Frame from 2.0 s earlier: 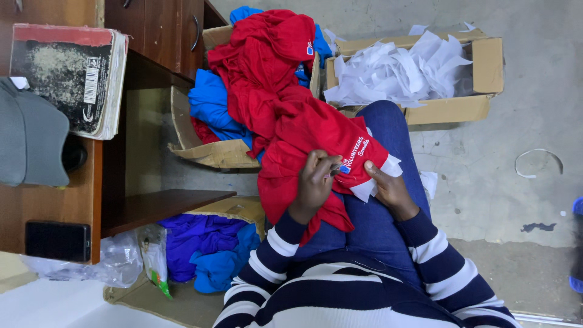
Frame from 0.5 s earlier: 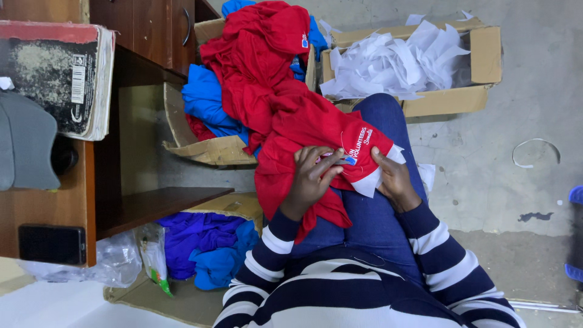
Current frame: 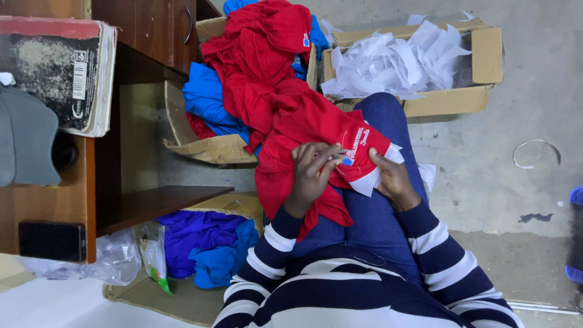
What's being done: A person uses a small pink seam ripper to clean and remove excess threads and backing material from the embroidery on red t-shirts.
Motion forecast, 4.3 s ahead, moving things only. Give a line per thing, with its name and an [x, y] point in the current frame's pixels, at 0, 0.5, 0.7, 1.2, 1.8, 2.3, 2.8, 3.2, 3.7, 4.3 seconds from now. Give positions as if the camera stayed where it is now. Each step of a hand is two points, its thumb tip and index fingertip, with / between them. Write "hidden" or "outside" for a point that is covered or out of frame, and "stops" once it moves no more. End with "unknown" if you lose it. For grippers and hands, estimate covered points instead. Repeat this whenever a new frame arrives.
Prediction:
small pink seam ripper: [334, 155] [330, 168] [332, 170] [335, 166] [344, 177] [327, 179] [329, 154] [300, 148] [337, 167] hidden
left hand: [341, 166]/[341, 152] [332, 164]/[340, 161] [332, 163]/[335, 163] [330, 168]/[336, 165] [360, 181]/[351, 164] [342, 188]/[341, 191] [344, 164]/[339, 173] [315, 149]/[316, 155] [342, 167]/[348, 157] [334, 167]/[325, 174]
right hand: [369, 151]/[361, 146] [369, 158]/[363, 152] [370, 154]/[364, 149] [372, 152]/[365, 146] [356, 163]/[361, 144] [354, 162]/[359, 148] [343, 166]/[349, 155] [357, 159]/[360, 149] stops

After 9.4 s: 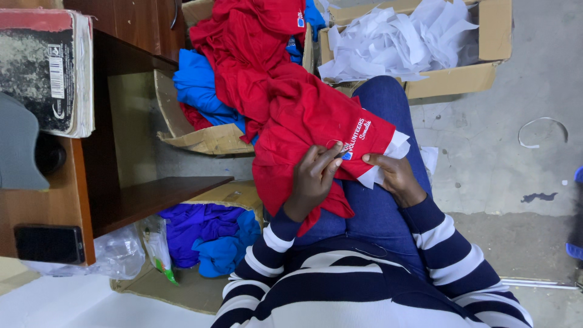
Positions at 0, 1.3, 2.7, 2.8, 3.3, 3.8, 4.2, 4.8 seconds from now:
small pink seam ripper: [339, 155] [336, 153] [344, 148] [344, 148] [345, 146] [342, 143] [318, 134] [325, 142]
left hand: [340, 166]/[344, 150] [340, 165]/[340, 150] [352, 158]/[348, 142] [351, 156]/[347, 141] [351, 154]/[351, 144] [348, 151]/[342, 137] [325, 140]/[322, 127] [331, 154]/[335, 132]
right hand: [365, 164]/[366, 139] [366, 162]/[368, 138] [358, 169]/[360, 142] [359, 169]/[360, 142] [356, 171]/[356, 145] [355, 173]/[353, 148] [360, 155]/[359, 134] [383, 145]/[376, 133]

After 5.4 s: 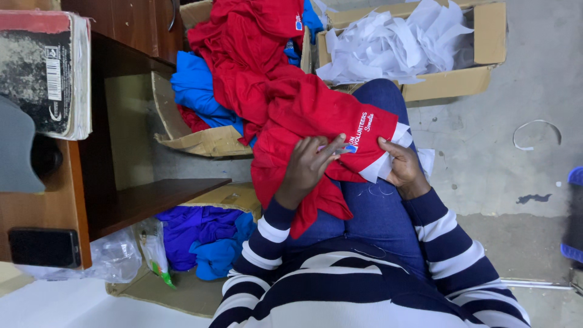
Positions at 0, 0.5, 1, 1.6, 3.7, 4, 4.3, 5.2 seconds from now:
small pink seam ripper: [331, 150] [328, 147] [330, 148] [332, 148] hidden [164, 98] [324, 256] [253, 188]
red embroidered t-shirt: [310, 130] [312, 131] [313, 132] [313, 137] [290, 262] stops
red embroidered t-shirt: [247, 36] [247, 36] [247, 36] [247, 36] [232, 46] [226, 57] [261, 142] [293, 145]
left hand: [339, 162]/[345, 144] [333, 159]/[339, 150] [333, 159]/[338, 149] [332, 157]/[337, 147] [203, 93]/[208, 76] [173, 88]/[174, 77] [328, 256]/[342, 260] [282, 181]/[288, 175]
right hand: [382, 144]/[374, 130] [380, 144]/[373, 132] [382, 142]/[376, 131] [371, 150]/[365, 137] [377, 148]/[375, 152] [345, 158]/[342, 161] [344, 155]/[329, 146] [330, 148]/[318, 154]

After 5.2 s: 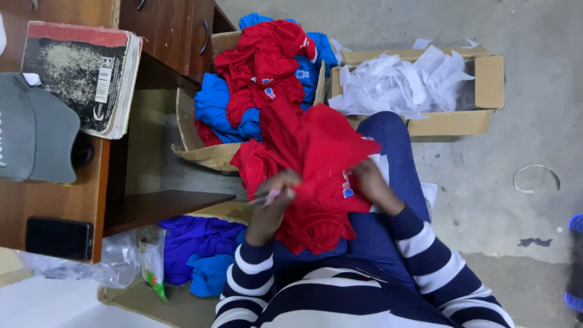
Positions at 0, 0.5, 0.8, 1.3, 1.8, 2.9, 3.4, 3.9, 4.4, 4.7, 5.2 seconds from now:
small pink seam ripper: [270, 196] [193, 179] [248, 185] [326, 195] [328, 194] [328, 194] [329, 192] stops
red embroidered t-shirt: [310, 159] [287, 175] [290, 174] [291, 178] [297, 173] [299, 171] [298, 172] [300, 172] stops
left hand: [297, 192]/[302, 187] [207, 167]/[208, 156] [304, 182]/[304, 162] [334, 198]/[335, 175] [334, 208]/[341, 193] [335, 208]/[341, 191] [335, 204]/[339, 191] [335, 203]/[339, 191] [340, 207]/[345, 193] [341, 209]/[346, 197] [340, 206]/[347, 192]
right hand: [340, 169]/[329, 174] [352, 193]/[351, 192] [354, 207]/[361, 199] [343, 198]/[347, 192] [352, 188]/[353, 182] [359, 184]/[358, 172] [360, 187]/[359, 171] [358, 188]/[357, 172] [354, 191]/[357, 176] stops

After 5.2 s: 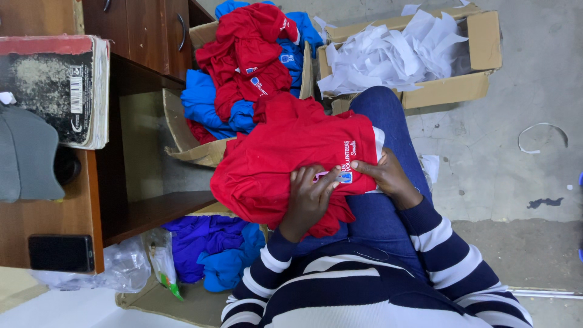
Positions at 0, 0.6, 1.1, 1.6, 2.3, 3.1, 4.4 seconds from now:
small pink seam ripper: [326, 175] [327, 174] [328, 172] [331, 173] [317, 219] [326, 172] [334, 172]
left hand: [335, 189]/[341, 174] [335, 189]/[339, 179] [335, 184]/[340, 173] [334, 184]/[338, 170] [333, 229]/[342, 217] [331, 187]/[334, 171] [336, 182]/[340, 173]
right hand: [348, 170]/[348, 159] [348, 169]/[349, 155] [348, 169]/[349, 159] [349, 167]/[349, 160] [361, 164]/[357, 153] [357, 167]/[356, 157] [351, 167]/[352, 161]

